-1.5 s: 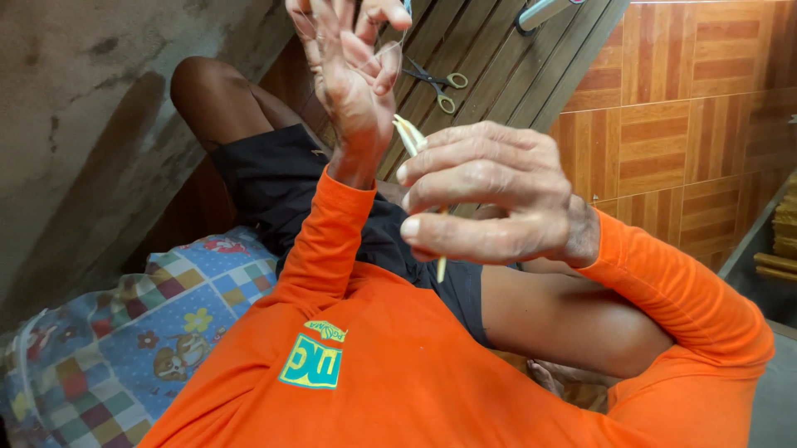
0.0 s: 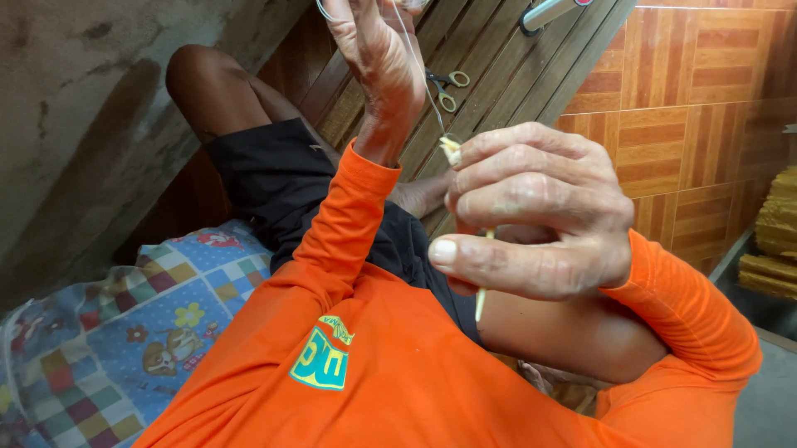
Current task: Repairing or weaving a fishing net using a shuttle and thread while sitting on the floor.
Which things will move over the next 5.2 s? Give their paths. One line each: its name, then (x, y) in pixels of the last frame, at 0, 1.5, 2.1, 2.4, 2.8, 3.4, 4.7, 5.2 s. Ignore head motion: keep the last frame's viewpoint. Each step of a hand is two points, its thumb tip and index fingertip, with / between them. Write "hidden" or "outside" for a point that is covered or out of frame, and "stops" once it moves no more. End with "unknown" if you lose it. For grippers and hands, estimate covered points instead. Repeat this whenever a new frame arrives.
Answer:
yellow netting shuttle: (473, 205) (563, 81) (407, 179) (396, 170) (470, 33) (447, 27) (486, 30) (605, 99)
pale nylon fishing net with thread: (398, 10) (423, 10) (437, 14) (427, 12) (427, 8) (432, 6) (466, 20) (456, 20)
left hand: outside (365, 10)/outside (424, 50)/(398, 21) (403, 50)/(389, 23) (393, 32)/(400, 22) (401, 36)/(409, 28) (435, 37)/(433, 27) (429, 32)/(422, 14)
right hand: (438, 275)/(440, 257) (514, 77)/(513, 68) (416, 176)/(409, 166) (407, 172)/(399, 159) (473, 57)/(456, 5) (456, 48)/(455, 21) (488, 1)/outside (666, 52)/(725, 17)

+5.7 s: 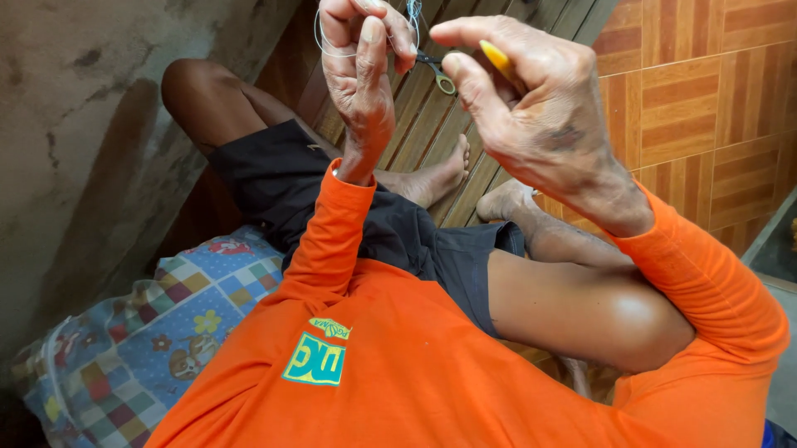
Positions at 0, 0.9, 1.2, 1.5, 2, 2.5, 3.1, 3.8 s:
yellow netting shuttle: (503, 65) (450, 108) (446, 114) (443, 112) (455, 124) (450, 121) (472, 91) (414, 32)
pale nylon fishing net with thread: (412, 15) (407, 26) (404, 28) (403, 28) (388, 21) (380, 19) (398, 23) (390, 26)
left hand: (373, 27)/(379, 16) (380, 52)/(377, 42) (376, 51)/(376, 41) (379, 59)/(376, 47) (398, 62)/(364, 37) (345, 43)/(358, 42) (339, 40)/(360, 41) (353, 42)/(373, 41)
right hand: (457, 73)/(438, 45) (443, 110)/(413, 87) (442, 109)/(412, 87) (441, 110)/(412, 90) (426, 108)/(395, 77) (412, 108)/(380, 95) (442, 22)/(427, 64) (429, 53)/(410, 45)

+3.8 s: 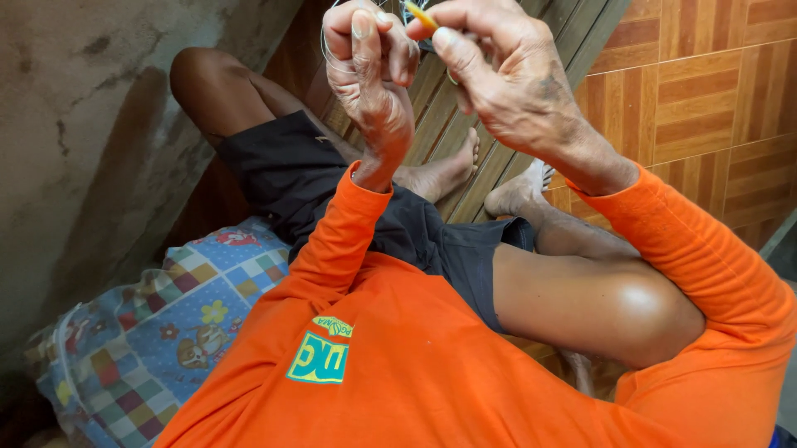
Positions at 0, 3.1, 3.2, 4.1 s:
yellow netting shuttle: (426, 20) hidden hidden (483, 34)
left hand: (362, 29)/(383, 29) (362, 20)/(367, 3) (353, 21)/(354, 2) (345, 14)/outside
right hand: (441, 43)/(422, 34) (722, 73)/outside outside (434, 16)/(451, 39)

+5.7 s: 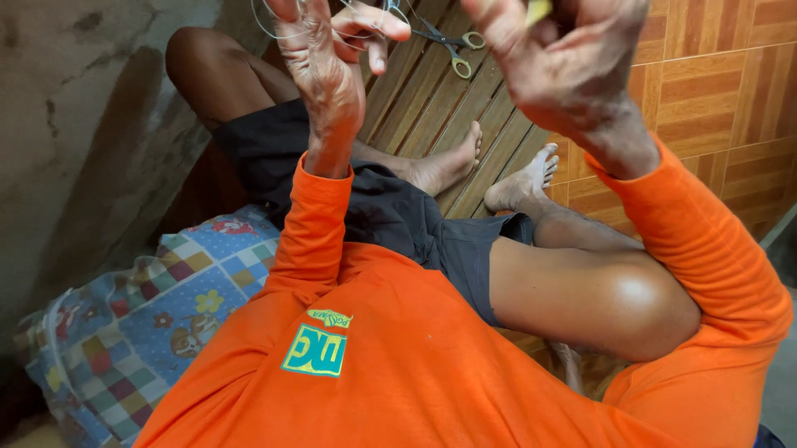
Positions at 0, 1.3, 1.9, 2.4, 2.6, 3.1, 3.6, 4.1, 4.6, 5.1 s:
yellow netting shuttle: (538, 11) hidden (441, 7) (457, 12) (469, 12) (444, 10) (428, 19) (410, 29) (416, 33) (408, 20)
pale nylon fishing net with thread: (391, 7) (398, 5) (361, 10) (378, 17) (371, 15) (394, 22) (372, 24) (381, 11) (394, 14) (395, 10)
left hand: (318, 16)/outside (330, 10)/outside (336, 18)/outside (359, 25)/outside (345, 19)/outside (340, 17)/outside (330, 16)/outside (342, 25)/(342, 4) (345, 24)/outside (355, 21)/outside
right hand: (473, 5)/(497, 16) outside/(456, 17) (388, 22)/(383, 21) (398, 9)/(415, 54) (402, 9)/(423, 33) (421, 7)/(457, 46) unknown

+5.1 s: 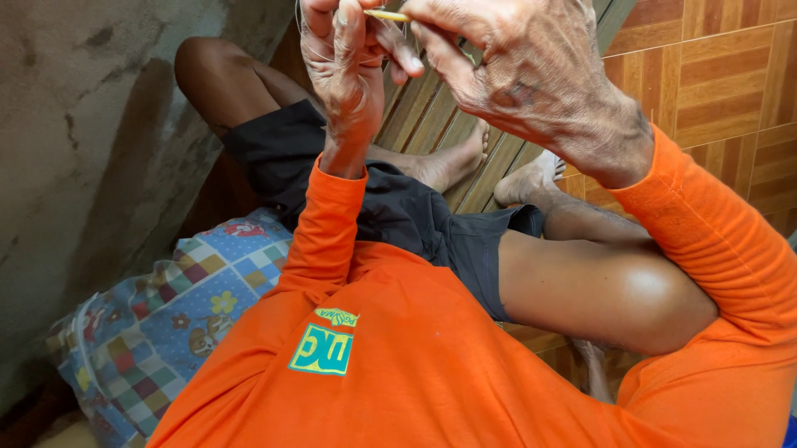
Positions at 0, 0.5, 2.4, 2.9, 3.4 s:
yellow netting shuttle: (396, 16) (413, 13) hidden hidden (431, 13)
pale nylon fishing net with thread: (384, 6) (383, 9) (377, 12) (368, 15) (377, 18)
left hand: (344, 20)/outside (331, 26)/(331, 2) (317, 18)/(321, 6) (309, 16)/(312, 4) (320, 15)/(329, 11)

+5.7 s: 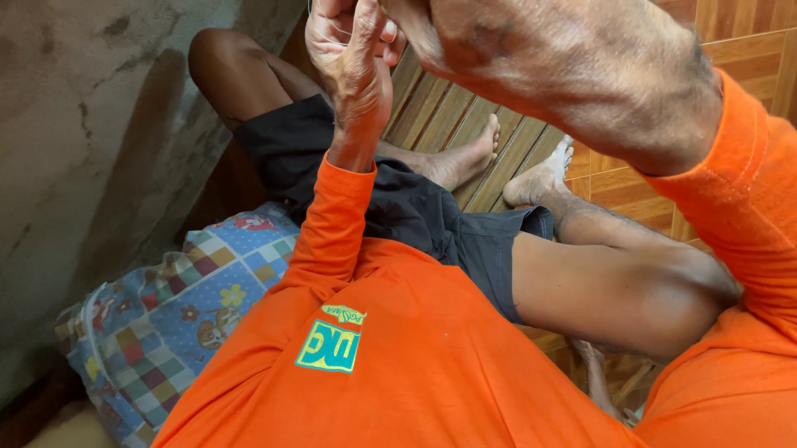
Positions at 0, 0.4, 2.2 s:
left hand: (371, 11)/outside (356, 5)/outside (402, 28)/outside

